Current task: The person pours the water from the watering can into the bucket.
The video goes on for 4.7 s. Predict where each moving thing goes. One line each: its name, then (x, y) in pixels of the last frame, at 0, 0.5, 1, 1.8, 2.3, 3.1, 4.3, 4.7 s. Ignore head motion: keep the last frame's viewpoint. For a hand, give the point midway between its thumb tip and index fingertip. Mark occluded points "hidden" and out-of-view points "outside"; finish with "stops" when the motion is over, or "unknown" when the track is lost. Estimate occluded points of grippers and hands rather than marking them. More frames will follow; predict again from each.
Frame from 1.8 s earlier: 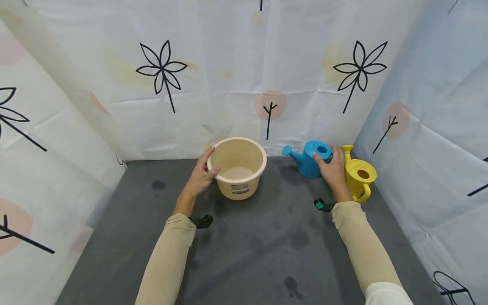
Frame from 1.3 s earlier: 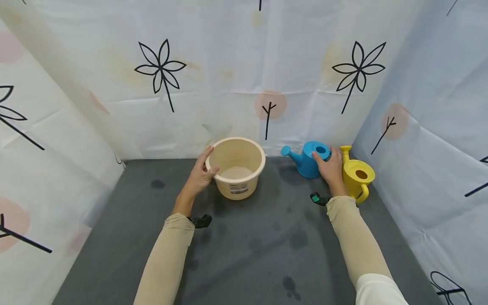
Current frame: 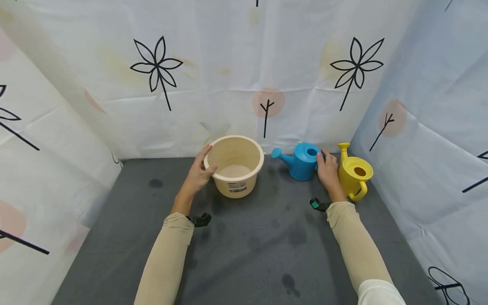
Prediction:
blue watering can: (303, 162) (300, 162) (297, 162) (296, 163) (296, 164) (296, 162) (290, 158) (289, 157)
right hand: (322, 151) (319, 155) (310, 168) (311, 160) (311, 160) (313, 156) (308, 147) (306, 143)

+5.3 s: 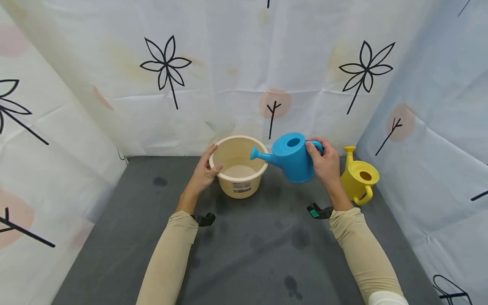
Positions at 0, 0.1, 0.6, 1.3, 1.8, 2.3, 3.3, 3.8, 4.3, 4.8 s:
right hand: (308, 141) (308, 141) (304, 139) (302, 137) (301, 136) stops

